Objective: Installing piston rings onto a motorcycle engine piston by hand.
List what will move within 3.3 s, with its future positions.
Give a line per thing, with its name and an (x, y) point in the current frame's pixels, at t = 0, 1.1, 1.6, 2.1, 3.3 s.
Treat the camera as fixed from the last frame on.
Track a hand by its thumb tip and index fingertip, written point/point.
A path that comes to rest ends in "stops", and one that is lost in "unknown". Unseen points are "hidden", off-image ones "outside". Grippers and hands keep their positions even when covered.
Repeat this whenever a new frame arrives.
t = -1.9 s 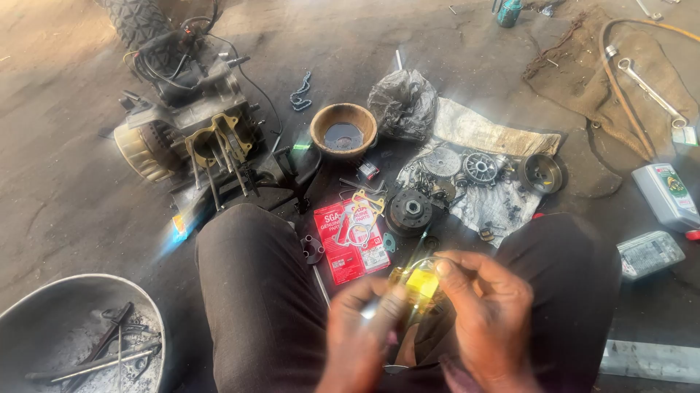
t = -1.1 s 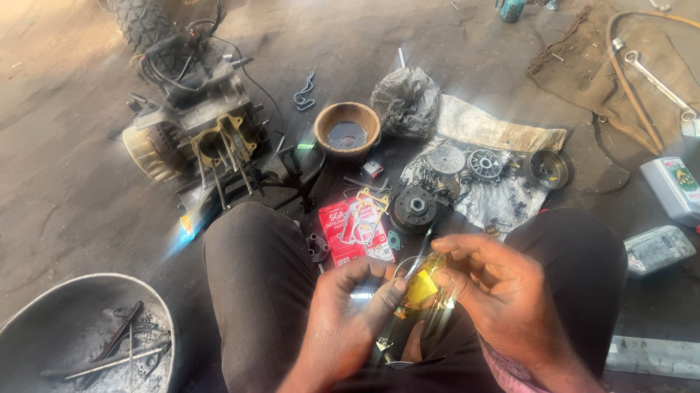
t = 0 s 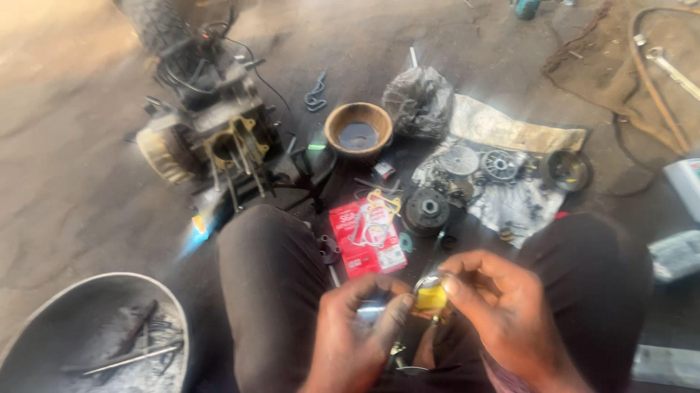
yellow foil wrapper: (431, 297) (427, 296) (428, 309) (417, 316) (422, 308)
bunch of thin piston rings: (431, 290) (425, 287) (425, 288) (417, 294) (422, 294)
right hand: (451, 283)/(443, 272) (436, 277)/(434, 271) (433, 288)/(424, 269) (435, 302)/(429, 279) (438, 300)/(432, 281)

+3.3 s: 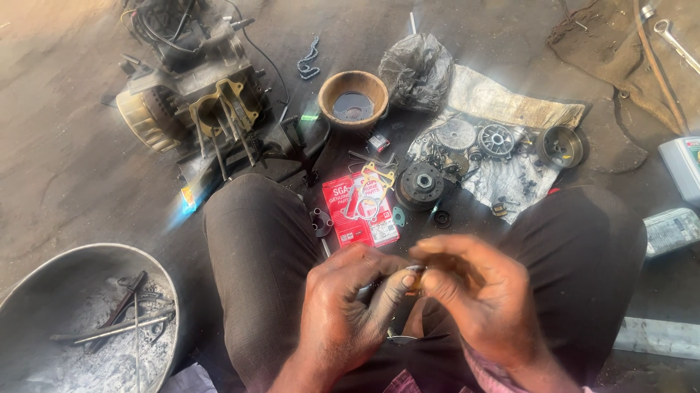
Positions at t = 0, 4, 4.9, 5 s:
silver piston: (366, 293) (397, 315) (373, 303) (372, 303)
yellow foil wrapper: (413, 284) (484, 294) (421, 282) (421, 282)
bunch of thin piston rings: (413, 270) (471, 282) (423, 273) (420, 273)
left hand: (411, 274)/(405, 267) (454, 297)/(461, 297) (416, 286)/(426, 289) (416, 285)/(426, 288)
right hand: (430, 275)/(424, 257) (481, 375)/(484, 318) (445, 280)/(449, 273) (446, 277)/(446, 274)

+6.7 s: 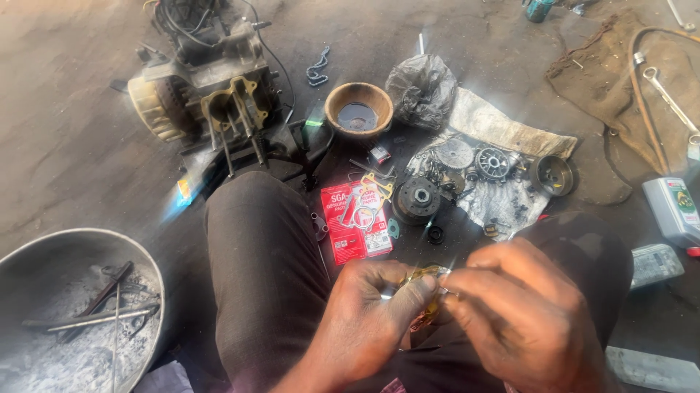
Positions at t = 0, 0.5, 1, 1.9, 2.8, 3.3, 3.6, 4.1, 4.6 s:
silver piston: (387, 295) hidden hidden (366, 281) (375, 279) (367, 284) (359, 282) (311, 271) (327, 274)
yellow foil wrapper: (429, 293) (428, 289) (448, 298) (419, 265) hidden hidden hidden (366, 284) (366, 284)
bunch of thin piston rings: (433, 279) (416, 279) (426, 283) (414, 261) (435, 262) (426, 264) (416, 260) (339, 220) (357, 232)
left hand: (431, 281)/(434, 311) (425, 277)/(434, 309) (430, 281)/(431, 317) (402, 257)/(420, 270) (414, 266)/(426, 272) (406, 271)/(415, 278) (397, 267)/(407, 273) (317, 230)/(331, 233) (335, 235)/(347, 246)
right hand: (450, 292)/(455, 280) (459, 282)/(447, 281) (478, 284)/(477, 288) (444, 272)/(436, 272) (457, 263)/(445, 253) (449, 260)/(440, 253) (443, 249)/(433, 246) (387, 167)/(388, 166) (370, 229)/(371, 226)

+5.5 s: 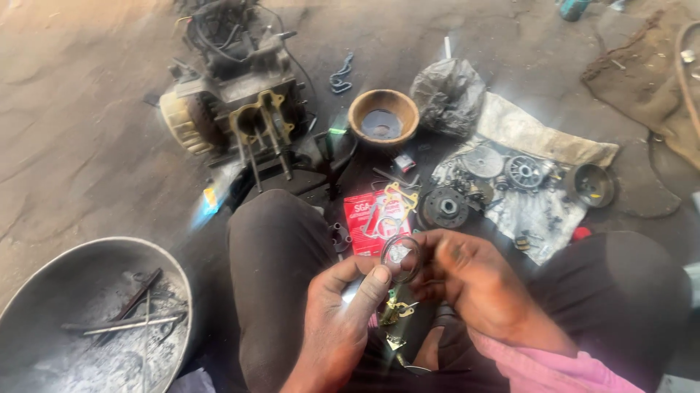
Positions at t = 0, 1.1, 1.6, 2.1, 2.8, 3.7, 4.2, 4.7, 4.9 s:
silver piston: (354, 295) (355, 299) (355, 297) (359, 297) (367, 305) (360, 308) (348, 312) (339, 301) (353, 304)
bunch of thin piston rings: (402, 258) (406, 259) (406, 258) (409, 260) (414, 272) (394, 268) (361, 261) (350, 253) (369, 249)
left hand: (385, 272)/(400, 276) (389, 275)/(398, 272) (389, 274)/(401, 274) (389, 273)/(402, 275) (403, 287)/(411, 296) (381, 276)/(394, 285) (344, 266)/(359, 272) (336, 260)/(351, 264) (351, 257)/(366, 264)
right hand: (446, 240)/(415, 249) (431, 262)/(429, 251) (434, 261)/(432, 249) (442, 256)/(437, 246) (434, 269)/(427, 257) (449, 253)/(441, 250) (407, 228)/(410, 229) (393, 218)/(391, 218) (392, 190)/(391, 190)

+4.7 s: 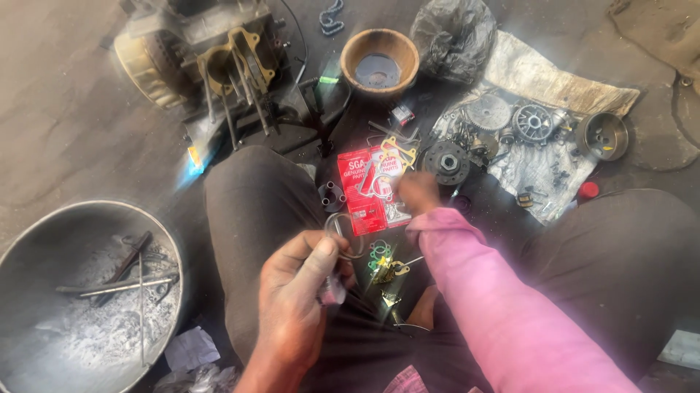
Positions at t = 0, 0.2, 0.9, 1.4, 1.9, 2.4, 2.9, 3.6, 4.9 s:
silver piston: (331, 289) (346, 294) (354, 293) (353, 291) (354, 257) hidden hidden (376, 253) (366, 312)
bunch of thin piston rings: (343, 236) (365, 233) (388, 254) (388, 254) (375, 209) hidden hidden hidden (378, 220)
wavy oil expander ring: hidden hidden hidden hidden (458, 197) (478, 144) (488, 154) (451, 203) (445, 231)
left hand: (328, 244)/(345, 248) (344, 243)/(361, 249) (378, 260)/(393, 263) (381, 260)/(395, 263) (365, 211)/(376, 220) (375, 204)/(368, 203) (376, 189)/(368, 193) (415, 232)/(424, 236) (372, 252)/(400, 273)
right hand: (394, 185)/(393, 186) (392, 160)/(392, 160) (403, 283)/(411, 265) (402, 282)/(395, 243) (459, 234)/(461, 194) (502, 142)/(518, 113) (511, 157)/(528, 126) (491, 205)/(492, 181) (474, 231)/(467, 214)

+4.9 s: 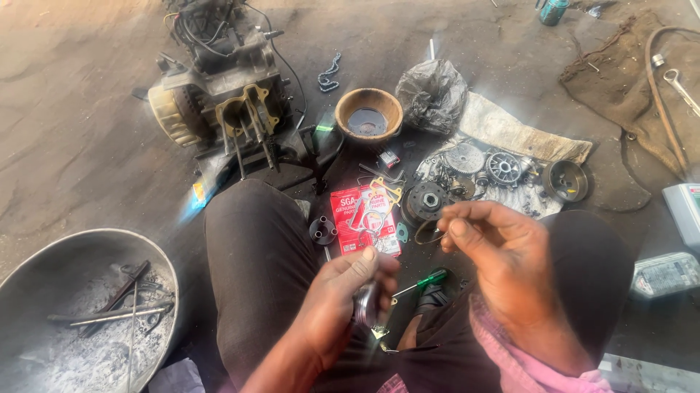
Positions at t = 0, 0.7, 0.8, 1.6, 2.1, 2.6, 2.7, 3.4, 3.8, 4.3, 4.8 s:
silver piston: (365, 303) (352, 272) (351, 272) (344, 270) (348, 274) (351, 274) (349, 274) (371, 270) (377, 258) (386, 268) (395, 275)
wavy oil expander ring: (431, 231) (393, 255) (389, 257) (395, 250) (397, 259) (402, 262) (403, 262) (416, 243) (440, 229) (447, 226) (450, 227)
left hand: (371, 250)/(394, 270) (399, 269)/(392, 236) (397, 268)/(391, 242) (382, 257)/(382, 247) (398, 270)/(387, 246) (398, 271)/(391, 255) (398, 271)/(391, 255) (360, 253)/(362, 234) (352, 241)/(373, 229) (361, 247)/(388, 234) (367, 252)/(400, 244)
right hand: (454, 230)/(448, 217) (413, 255)/(422, 221) (411, 258)/(420, 221) (414, 262)/(412, 252) (416, 256)/(423, 246) (419, 259)/(428, 248) (419, 260)/(428, 249) (435, 245)/(442, 234) (455, 232)/(464, 224) (468, 228)/(477, 222) (471, 228)/(482, 222)

